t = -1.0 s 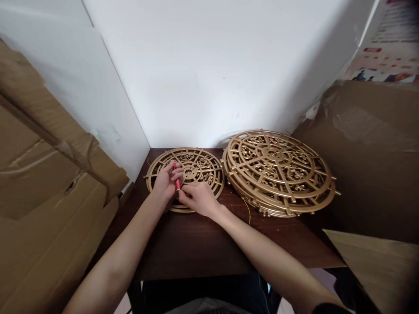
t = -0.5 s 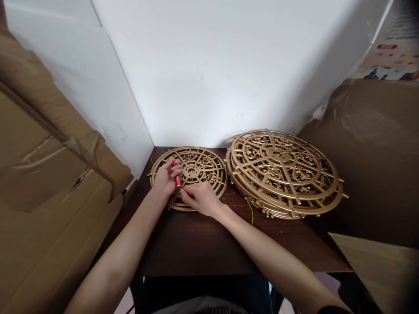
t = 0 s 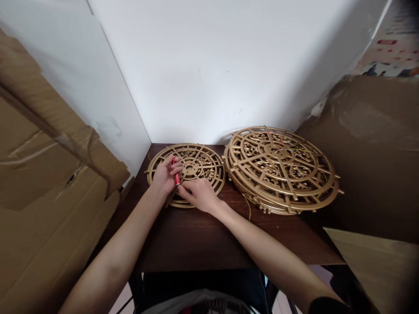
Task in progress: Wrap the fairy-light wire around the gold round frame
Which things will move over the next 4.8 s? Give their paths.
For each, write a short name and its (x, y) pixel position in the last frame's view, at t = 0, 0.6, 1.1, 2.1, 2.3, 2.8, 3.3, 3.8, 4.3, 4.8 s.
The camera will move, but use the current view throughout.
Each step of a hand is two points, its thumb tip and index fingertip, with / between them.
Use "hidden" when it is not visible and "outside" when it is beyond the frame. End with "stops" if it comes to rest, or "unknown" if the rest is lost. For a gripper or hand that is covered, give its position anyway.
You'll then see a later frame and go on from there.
left hand: (173, 157)/(173, 159) (178, 157)/(179, 160) (180, 158)/(180, 161) (182, 159)/(181, 162) stops

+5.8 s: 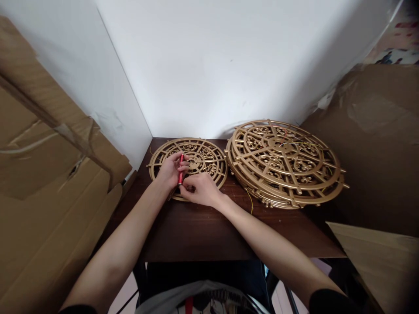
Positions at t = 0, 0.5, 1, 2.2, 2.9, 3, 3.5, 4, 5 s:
red cylindrical battery: (181, 170) (182, 171) (179, 170) hidden (177, 163) (177, 163) (174, 159) (171, 157) (177, 157)
left hand: (184, 154)/(183, 155) (185, 154)/(185, 156) (184, 152)/(183, 155) (188, 165)/(188, 161) (187, 162)/(187, 160) (188, 162)/(188, 159) (186, 156)/(186, 157) (182, 153)/(183, 154) (186, 155)/(190, 151)
right hand: (182, 187)/(190, 195) (181, 187)/(188, 193) (186, 176)/(187, 186) (210, 154)/(202, 156) (196, 166)/(193, 162) (193, 168)/(192, 160) (197, 160)/(189, 161) (193, 165)/(205, 141) (193, 174)/(184, 160)

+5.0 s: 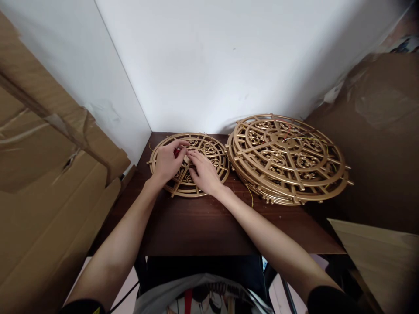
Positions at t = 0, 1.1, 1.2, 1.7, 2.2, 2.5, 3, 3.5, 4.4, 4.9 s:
red cylindrical battery: (176, 152) hidden hidden (171, 150) (172, 164) (176, 156) (179, 157) (180, 158) (170, 166) (166, 164)
left hand: (185, 149)/(189, 145) (186, 159)/(196, 141) (184, 157)/(191, 137) (178, 149)/(174, 133) (190, 153)/(185, 144) (193, 157)/(192, 155) (190, 155)/(191, 158) (193, 156)/(194, 160) (182, 144)/(183, 137) (175, 142)/(169, 131)
right hand: (192, 169)/(184, 155) (189, 171)/(182, 167) (189, 171)/(182, 166) (196, 164)/(187, 157) (195, 163)/(187, 160) (194, 165)/(185, 163) (194, 164)/(187, 163) (194, 162)/(191, 159) (198, 165)/(184, 154) (200, 164)/(189, 162)

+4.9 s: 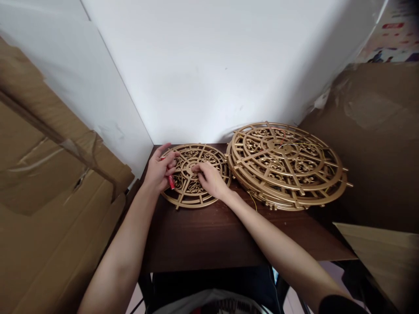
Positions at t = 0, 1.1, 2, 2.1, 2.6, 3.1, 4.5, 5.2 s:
red cylindrical battery: (170, 176) (182, 169) (179, 167) (179, 166) (180, 167) (182, 168) (178, 166) (178, 165)
left hand: (177, 155)/(171, 145) (192, 171)/(192, 168) (189, 164)/(191, 164) (190, 164)/(192, 164) (190, 167)/(192, 163) (191, 167)/(193, 167) (188, 163)/(188, 163) (188, 163)/(189, 163)
right hand: (201, 174)/(191, 173) (202, 171)/(195, 163) (200, 173)/(189, 170) (200, 173)/(190, 169) (200, 171)/(191, 164) (201, 171)/(191, 164) (195, 175)/(188, 167) (196, 175)/(188, 166)

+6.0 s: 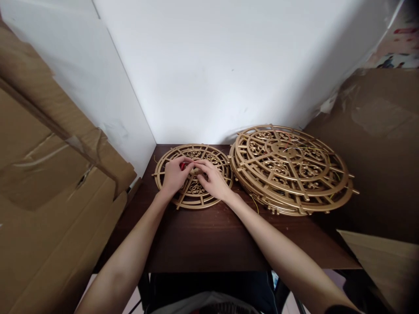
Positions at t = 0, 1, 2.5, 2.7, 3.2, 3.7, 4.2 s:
red cylindrical battery: (183, 166) (185, 167) (182, 176) (182, 177) (182, 176) (182, 174) (186, 180)
left hand: (194, 163)/(194, 163) (194, 163)/(195, 166) (194, 161)/(193, 161) (193, 161)/(192, 162) (190, 161)/(191, 162) (185, 160)/(185, 153) (197, 164)/(196, 161)
right hand: (200, 175)/(189, 165) (194, 167)/(191, 164) (192, 160)/(192, 164) (192, 163)/(192, 164) (192, 163)/(194, 163) stops

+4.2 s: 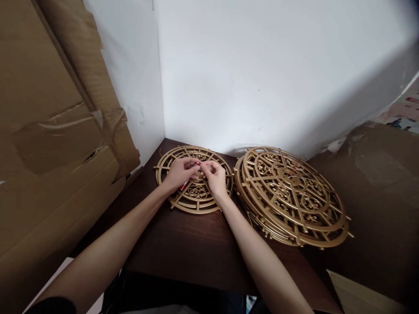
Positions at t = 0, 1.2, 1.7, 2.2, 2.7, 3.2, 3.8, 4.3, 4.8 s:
red cylindrical battery: (187, 181) (188, 180) (187, 180) (189, 172) (194, 164) (194, 166) stops
left hand: (203, 168)/(202, 164) (202, 167)/(202, 163) (201, 166)/(201, 163) (197, 159)/(197, 158) (204, 156)/(203, 156) (201, 157)/(201, 158) stops
right hand: (201, 164)/(201, 166) (202, 164)/(201, 166) (203, 163)/(203, 165) (199, 167)/(198, 167) (192, 173)/(193, 177) (192, 173)/(197, 181) (192, 177)/(196, 182) stops

